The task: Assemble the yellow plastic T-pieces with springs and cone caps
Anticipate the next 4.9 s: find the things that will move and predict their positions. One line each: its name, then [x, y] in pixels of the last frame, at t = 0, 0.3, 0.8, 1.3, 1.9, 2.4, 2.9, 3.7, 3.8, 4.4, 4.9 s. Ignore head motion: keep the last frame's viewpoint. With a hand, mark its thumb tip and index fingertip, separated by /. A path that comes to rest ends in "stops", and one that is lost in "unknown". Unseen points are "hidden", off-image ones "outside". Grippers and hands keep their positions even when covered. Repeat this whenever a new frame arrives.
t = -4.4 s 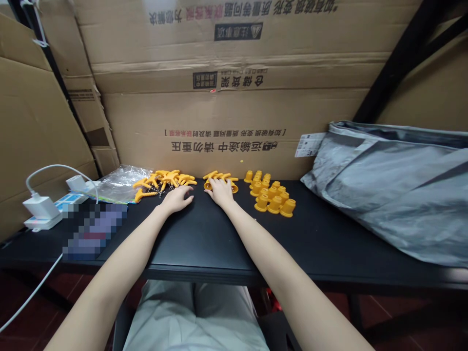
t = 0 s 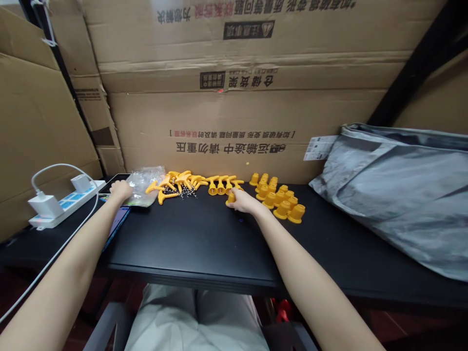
yellow T-piece with metal spiral: [154, 188] [154, 188] [154, 188] [154, 188] [159, 187] [144, 186] [148, 188] [176, 168] [185, 174] [193, 194] [193, 195]
yellow cone cap: [231, 198] [231, 199] [232, 199] [232, 198] [231, 199] [231, 198] [230, 197] [230, 196] [230, 196] [219, 193] [218, 193]
clear plastic bag: hidden [147, 184] [148, 184] [148, 184] [148, 184] [140, 184] [138, 183] [137, 186] stops

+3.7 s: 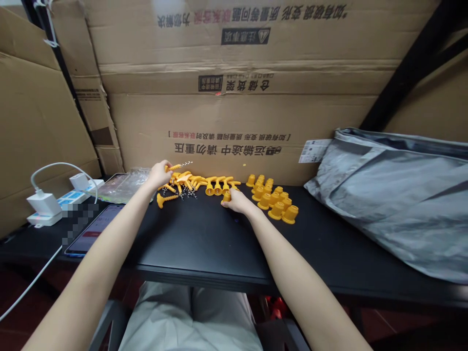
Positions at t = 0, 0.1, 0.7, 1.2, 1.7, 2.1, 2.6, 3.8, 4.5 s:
yellow T-piece with metal spiral: [172, 169] [180, 175] [190, 194] stops
yellow cone cap: [226, 196] [226, 196] [216, 194] [215, 193] [210, 192] stops
left hand: [171, 172]/[171, 169] [180, 178]/[179, 175] [191, 196]/[189, 191] stops

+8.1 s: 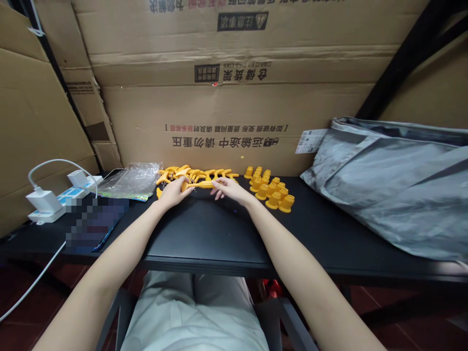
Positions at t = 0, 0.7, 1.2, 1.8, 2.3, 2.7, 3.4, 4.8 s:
yellow T-piece with metal spiral: [190, 185] [190, 185] [194, 187] [218, 175] [225, 165] [229, 165] [231, 169] [230, 169]
yellow cone cap: [207, 184] [207, 184] [211, 181] [229, 176] [233, 176] [236, 175] [235, 177] [232, 177]
yellow T-piece with metal spiral: [159, 193] [159, 193] [159, 193] hidden hidden hidden hidden [169, 189]
left hand: [192, 188]/[188, 183] [192, 188]/[188, 183] [191, 184]/[188, 173] [179, 189]/[178, 185] [180, 190]/[178, 186] [179, 191]/[178, 187] [177, 190]/[178, 184] [167, 191]/[167, 187]
right hand: [209, 183]/[211, 186] [209, 181]/[210, 186] [214, 176]/[215, 179] [229, 167]/[230, 176] [231, 171]/[233, 174] [230, 171]/[238, 176] [229, 175]/[233, 175] [247, 173]/[248, 168]

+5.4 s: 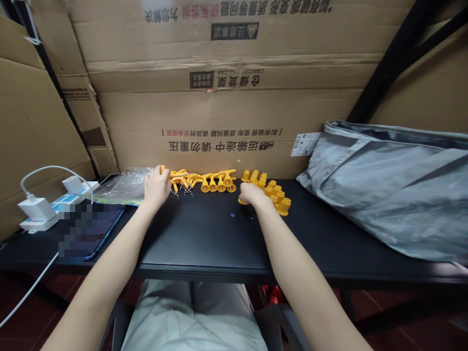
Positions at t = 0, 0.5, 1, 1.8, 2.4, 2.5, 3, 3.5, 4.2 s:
yellow T-piece with metal spiral: [168, 174] [184, 188] stops
yellow cone cap: [243, 199] [215, 193] [207, 189] [204, 188] stops
left hand: [168, 180]/[169, 176] [178, 190]/[180, 186] [181, 191]/[182, 187] [183, 193]/[184, 188] [182, 192]/[183, 186] [183, 192]/[183, 186] [183, 193]/[184, 187] [183, 193]/[184, 187] [188, 192]/[184, 187]
right hand: [235, 196]/[235, 192] [215, 197]/[213, 192] [209, 193]/[205, 186] [204, 193]/[197, 183] [205, 183]/[206, 188] [205, 184]/[206, 186] [208, 178]/[211, 191] [206, 185]/[210, 192] [207, 187]/[208, 186]

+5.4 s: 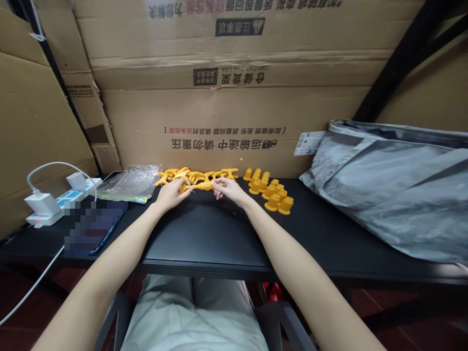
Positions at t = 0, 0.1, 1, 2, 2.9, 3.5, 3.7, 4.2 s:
right hand: [207, 183]/[212, 186] [207, 183]/[213, 187] [206, 188]/[210, 183] [207, 180]/[214, 188] [202, 192]/[201, 190] [204, 191]/[207, 193] [204, 191]/[208, 194] [203, 191]/[205, 190]

